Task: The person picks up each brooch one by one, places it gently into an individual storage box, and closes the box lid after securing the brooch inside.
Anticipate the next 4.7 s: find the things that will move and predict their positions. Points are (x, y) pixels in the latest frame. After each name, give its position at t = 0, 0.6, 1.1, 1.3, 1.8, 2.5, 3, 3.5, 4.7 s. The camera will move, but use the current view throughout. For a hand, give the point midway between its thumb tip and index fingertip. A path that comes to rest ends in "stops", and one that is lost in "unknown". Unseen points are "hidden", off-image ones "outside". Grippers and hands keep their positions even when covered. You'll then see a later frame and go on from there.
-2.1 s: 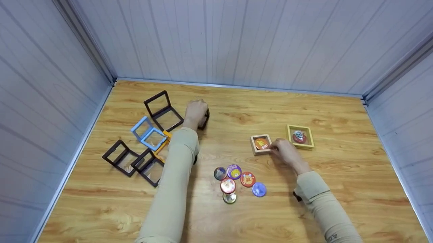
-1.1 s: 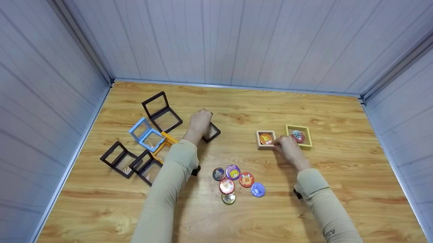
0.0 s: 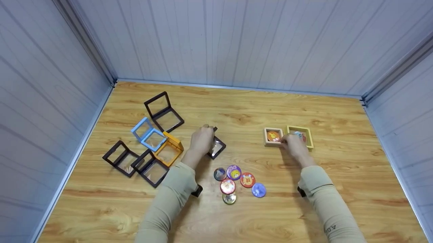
purple and yellow brooch: (233, 172) (233, 172) (233, 172) (233, 172) (233, 172) (233, 172) (233, 172) (233, 172) (225, 158)
right hand: (278, 142) (279, 140) (275, 139) (265, 143) (248, 156) (236, 168) (232, 171) (230, 172) (223, 157)

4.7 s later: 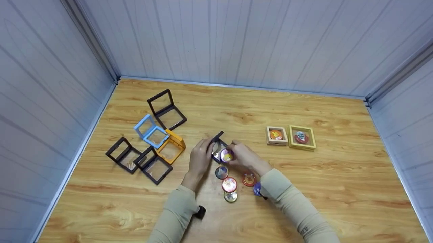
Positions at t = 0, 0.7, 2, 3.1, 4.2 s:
purple and yellow brooch: (227, 156) (220, 150) stops
left hand: (211, 139) (211, 140) (211, 140) (214, 142) (222, 156)
right hand: (225, 156) (220, 150) (218, 149) (225, 149) (226, 149)

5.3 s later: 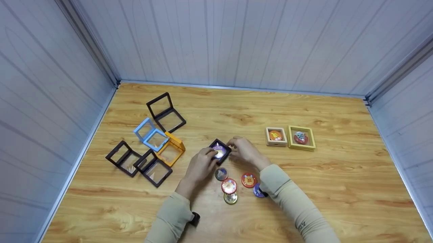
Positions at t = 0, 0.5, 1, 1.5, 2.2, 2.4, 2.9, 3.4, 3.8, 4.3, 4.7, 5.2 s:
small black display box: (219, 152) (217, 152) (217, 152) (225, 150) (240, 143) (243, 142) (250, 136) (253, 134) stops
purple and yellow brooch: (219, 152) (217, 151) (217, 152) (226, 150) (241, 143) (243, 141) (249, 136) (252, 133) stops
orange display box: (171, 151) (171, 151) (174, 151) (175, 151) (189, 152) (194, 153) (205, 154) (213, 156) (216, 157) stops
left hand: (215, 155) (191, 142) (173, 136) (170, 140) (184, 139) (188, 141) (199, 141) (205, 142) stops
right hand: (225, 149) (220, 155) (221, 156) (228, 154) (241, 149) (243, 147) (246, 142) (249, 139) (249, 138) (246, 143) (246, 161) (246, 175)

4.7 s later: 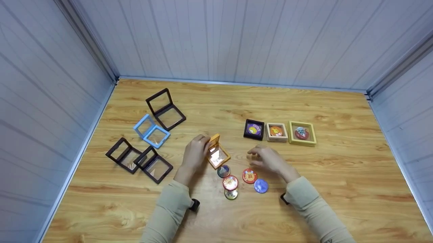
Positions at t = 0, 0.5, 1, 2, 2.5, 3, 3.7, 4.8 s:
red cartoon brooch: (250, 175) (250, 175) (250, 176) (238, 162) (228, 156) (219, 154) stops
right hand: (247, 157) (246, 171) (245, 175) (234, 161) (223, 156) (215, 154) (213, 155) (224, 153)

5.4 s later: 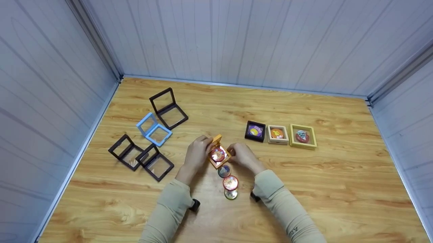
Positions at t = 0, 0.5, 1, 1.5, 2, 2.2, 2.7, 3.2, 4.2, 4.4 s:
orange display box: (219, 153) (220, 154) (219, 153) (218, 153) (218, 154) (218, 154) (217, 155) (218, 154) (226, 138) (227, 135)
red cartoon brooch: (218, 155) (218, 155) (218, 155) (218, 155) (218, 155) (218, 155) (217, 155) (218, 155) (227, 137) (228, 134)
left hand: (211, 140) (216, 146) (220, 153) (222, 160) (221, 159) (219, 158) (198, 152) (172, 146) (142, 149) (141, 150)
right hand: (225, 155) (226, 155) (226, 156) (225, 155) (226, 154) (225, 152) (220, 157) (222, 158) (228, 143) (229, 140)

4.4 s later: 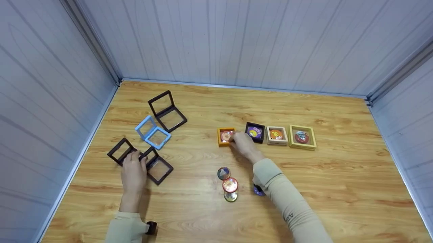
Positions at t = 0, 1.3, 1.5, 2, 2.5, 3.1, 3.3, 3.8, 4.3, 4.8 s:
medium black display box: (156, 167) (178, 161) (183, 162) (190, 162) (196, 161) (201, 160) (203, 160) stops
dark grey brooch: (224, 173) (224, 173) (224, 173) (224, 173) (224, 173) (223, 174) (223, 174) (223, 174) (222, 173) (215, 166)
left hand: (140, 153) (168, 149) (172, 149) (179, 149) (186, 149) (191, 148) (192, 148) stops
right hand: (228, 142) (229, 135) (227, 134) (217, 146) (219, 160) (221, 175) (221, 175) (219, 175) (219, 174) (213, 167)

